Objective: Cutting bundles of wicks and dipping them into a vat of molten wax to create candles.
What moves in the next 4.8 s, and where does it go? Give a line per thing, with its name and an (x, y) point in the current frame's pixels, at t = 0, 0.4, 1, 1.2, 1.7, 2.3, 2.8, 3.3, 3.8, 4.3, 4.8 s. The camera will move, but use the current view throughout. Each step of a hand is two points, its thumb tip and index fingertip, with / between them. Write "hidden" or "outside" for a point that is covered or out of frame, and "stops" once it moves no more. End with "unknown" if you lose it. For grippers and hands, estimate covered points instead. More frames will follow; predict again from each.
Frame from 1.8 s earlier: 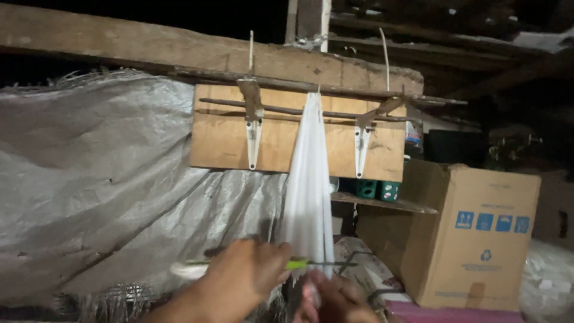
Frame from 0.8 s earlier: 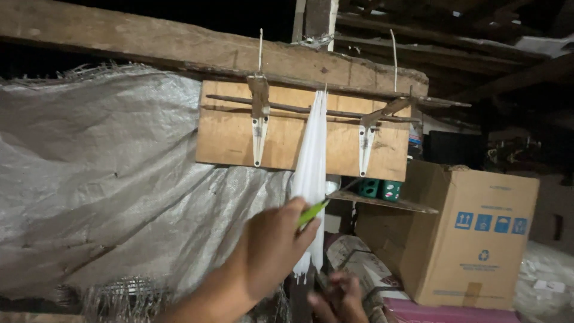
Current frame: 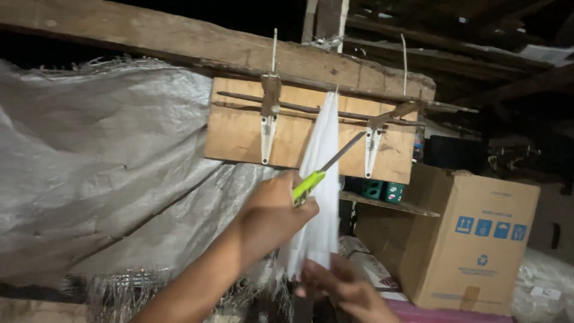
green and white utility knife: (302, 190) (307, 191) (287, 233) (264, 271) (249, 260) (263, 260) (251, 268) (220, 273) (246, 305) (258, 309) (253, 261)
bunch of white taper candles: (320, 184) (337, 184) (321, 185) (324, 186) (318, 185) (319, 182) (314, 183) (314, 183) (311, 180) (311, 181) (317, 180)
left hand: (317, 202)/(310, 198) (322, 209)/(309, 193) (313, 237)/(298, 256) (284, 279)/(263, 280) (242, 262)/(248, 267) (267, 265)/(275, 271) (265, 273)/(257, 275) (237, 286)/(228, 273) (290, 310)/(258, 305) (298, 317)/(265, 320) (291, 266)/(277, 280)
right hand: (305, 267)/(304, 282) (362, 262)/(362, 237) (323, 191)/(309, 196) (322, 201)/(312, 209) (319, 218)/(309, 237) (318, 265)/(306, 283) unknown

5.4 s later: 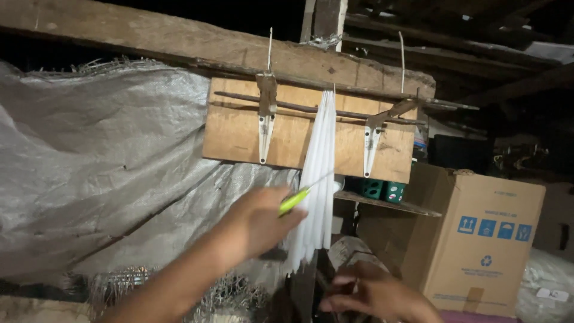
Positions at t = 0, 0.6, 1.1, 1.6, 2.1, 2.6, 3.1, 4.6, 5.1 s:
green and white utility knife: (283, 208) (321, 199) (323, 192) (284, 185) (289, 198) (268, 261) (245, 260) (201, 304) (319, 213)
bunch of white taper candles: (317, 179) (314, 174) (321, 179) (313, 194) (320, 190) (321, 186) (319, 186) (313, 181) (317, 175)
left hand: (303, 216)/(298, 220) (318, 193)/(317, 210) (337, 207)/(329, 212) (308, 196)/(283, 164) (314, 219)/(298, 207) (301, 266)/(281, 275) (281, 269)/(264, 266) (242, 302)/(231, 293) (329, 217)/(330, 214)
right hand: (323, 301)/(328, 304) (316, 306)/(319, 291) (298, 270)/(304, 268) (309, 251)/(321, 242) (317, 179)/(309, 186) (319, 195)/(307, 201) (316, 212)/(303, 229) unknown

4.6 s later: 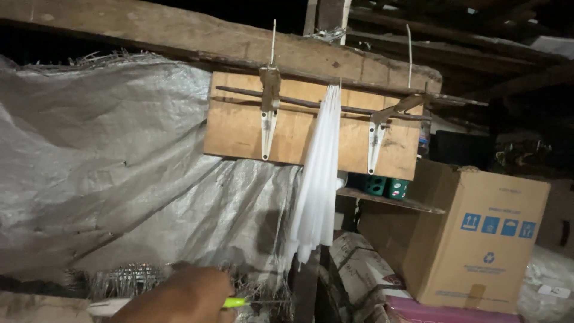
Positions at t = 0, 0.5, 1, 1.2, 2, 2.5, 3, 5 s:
green and white utility knife: (202, 304) (326, 211) (301, 206) (312, 200) (289, 185) (281, 247) (246, 264) (306, 222)
bunch of white taper candles: (318, 178) (322, 172) (316, 171) (324, 174) (330, 186) (326, 182) (328, 182) (321, 176)
left hand: (245, 302)/(233, 293) (336, 216)/(337, 213) (337, 199)/(315, 197) (330, 202)/(316, 206) (317, 205)/(304, 193) (311, 252)/(291, 266) (266, 258)/(260, 284) (324, 221)/(318, 225)

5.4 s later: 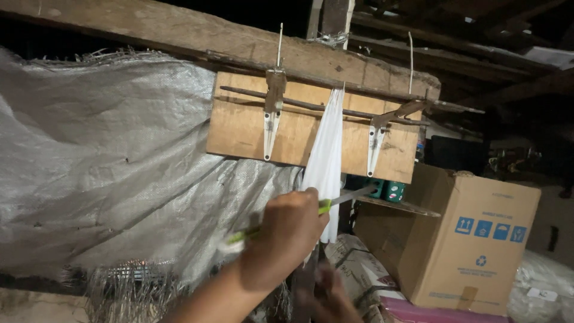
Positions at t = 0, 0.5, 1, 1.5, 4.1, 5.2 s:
green and white utility knife: (303, 214) (278, 183) (299, 210) (237, 263) (251, 198) (264, 250)
left hand: (326, 210)/(317, 215) (303, 192)/(286, 182) (322, 226)/(305, 215) (276, 268)/(252, 275) (271, 197)/(265, 223) (304, 227)/(294, 229)
right hand: (299, 281)/(325, 251) (300, 258)/(284, 241) (330, 194)/(313, 203) (316, 203)/(305, 207) (360, 257)/(356, 269) (322, 215)/(319, 213)

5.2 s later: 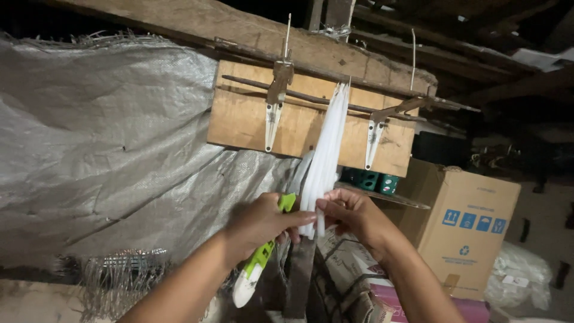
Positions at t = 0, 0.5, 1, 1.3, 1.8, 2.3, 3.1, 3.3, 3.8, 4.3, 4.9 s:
green and white utility knife: (271, 238) (229, 282) (208, 295) (248, 278) (280, 196) (269, 181) (281, 86) (288, 90) outside hidden hidden
bunch of white taper candles: (324, 166) (323, 166) (327, 166) (325, 166) (325, 164) (328, 161) (346, 139) (414, 170) outside hidden hidden
long thin wooden stick: (348, 79) (348, 79) (348, 79) (348, 79) (348, 79) (348, 79) (376, 61) (429, 83) outside hidden hidden
left hand: (310, 216)/(299, 219) (285, 278)/(267, 278) (248, 273)/(246, 275) (260, 296)/(248, 280) (315, 180)/(295, 174) (315, 180)/(299, 190) (324, 48)/(333, 55) (329, 59)/(332, 64) outside unknown
right hand: (323, 206)/(320, 204) (318, 214)/(322, 218) (327, 233)/(323, 233) (359, 221)/(355, 223) (329, 180)/(323, 182) (353, 230)/(352, 226) (412, 67)/(416, 62) (482, 92)/(492, 86) unknown

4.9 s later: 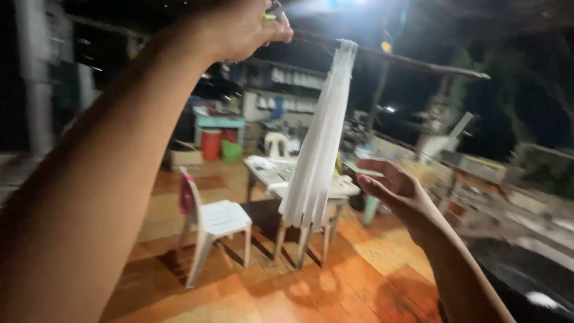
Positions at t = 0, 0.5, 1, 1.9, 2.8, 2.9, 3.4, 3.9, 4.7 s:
green and white utility knife: (269, 17) (320, 171) (358, 171) (403, 155) (451, 152) (457, 150) (487, 154) (515, 157) (531, 154)
bunch of white taper candles: (320, 144) (347, 222) (382, 207) (411, 182) (460, 175) (466, 173) (496, 176) (527, 180) (542, 171)
long thin wooden stick: (348, 46) (361, 181) (386, 176) (421, 163) (470, 158) (476, 156) (508, 161) (538, 165) (551, 160)
left hand: (292, 37)/(274, 37) (334, 173)/(333, 171) (366, 173)/(362, 175) (409, 157)/(410, 159) (456, 154)/(453, 155) (462, 152)/(455, 154) (492, 155)/(493, 157) (520, 160)/(514, 159) (536, 155)/(539, 155)
right hand: (362, 181)/(355, 165) (348, 227)/(347, 234) (378, 220)/(370, 223) (411, 187)/(421, 183) (454, 179)/(450, 182) (457, 178)/(454, 180) (482, 181)/(481, 183) (526, 186)/(524, 186) (534, 178)/(529, 180)

